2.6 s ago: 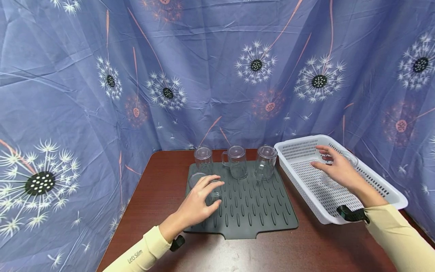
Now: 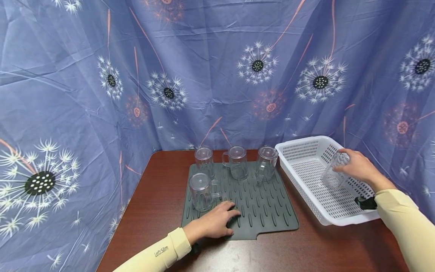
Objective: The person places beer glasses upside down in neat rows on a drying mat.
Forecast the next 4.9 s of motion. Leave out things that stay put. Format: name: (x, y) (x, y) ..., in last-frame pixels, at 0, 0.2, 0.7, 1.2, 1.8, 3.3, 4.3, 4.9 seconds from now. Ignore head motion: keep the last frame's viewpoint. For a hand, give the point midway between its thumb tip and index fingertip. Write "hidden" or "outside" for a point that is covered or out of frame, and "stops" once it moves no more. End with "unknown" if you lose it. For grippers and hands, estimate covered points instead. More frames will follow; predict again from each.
clear beer glass with handle: (336, 171) (336, 171) (336, 171) (334, 171) (332, 167) (315, 161) (297, 172) (287, 179)
right hand: (341, 159) (342, 160) (343, 160) (343, 160) (341, 153) (327, 149) (314, 160) (304, 168)

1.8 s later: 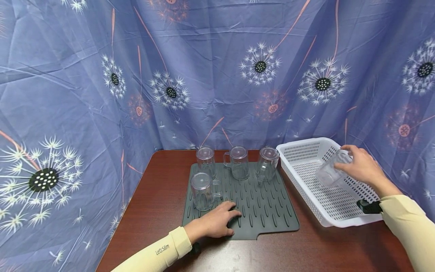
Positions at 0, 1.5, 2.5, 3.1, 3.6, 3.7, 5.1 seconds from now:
clear beer glass with handle: (334, 168) (317, 162) (299, 173) (289, 180) (280, 186) (278, 187) (261, 193)
right hand: (343, 155) (329, 151) (316, 161) (305, 169) (298, 176) (297, 177) (281, 186)

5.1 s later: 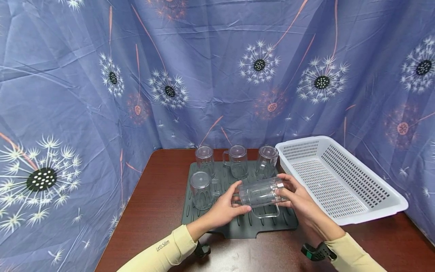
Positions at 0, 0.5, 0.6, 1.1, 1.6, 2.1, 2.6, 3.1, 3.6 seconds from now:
clear beer glass with handle: (260, 192) (260, 192) (260, 192) (258, 191) (255, 189) (251, 189) (249, 189) stops
left hand: (251, 193) (250, 192) (250, 192) (249, 187) (249, 181) (249, 180) (251, 179) (256, 178) (256, 178)
right hand: (280, 184) (279, 185) (280, 185) (278, 185) (276, 187) (279, 188) (280, 190) (281, 191) (281, 193)

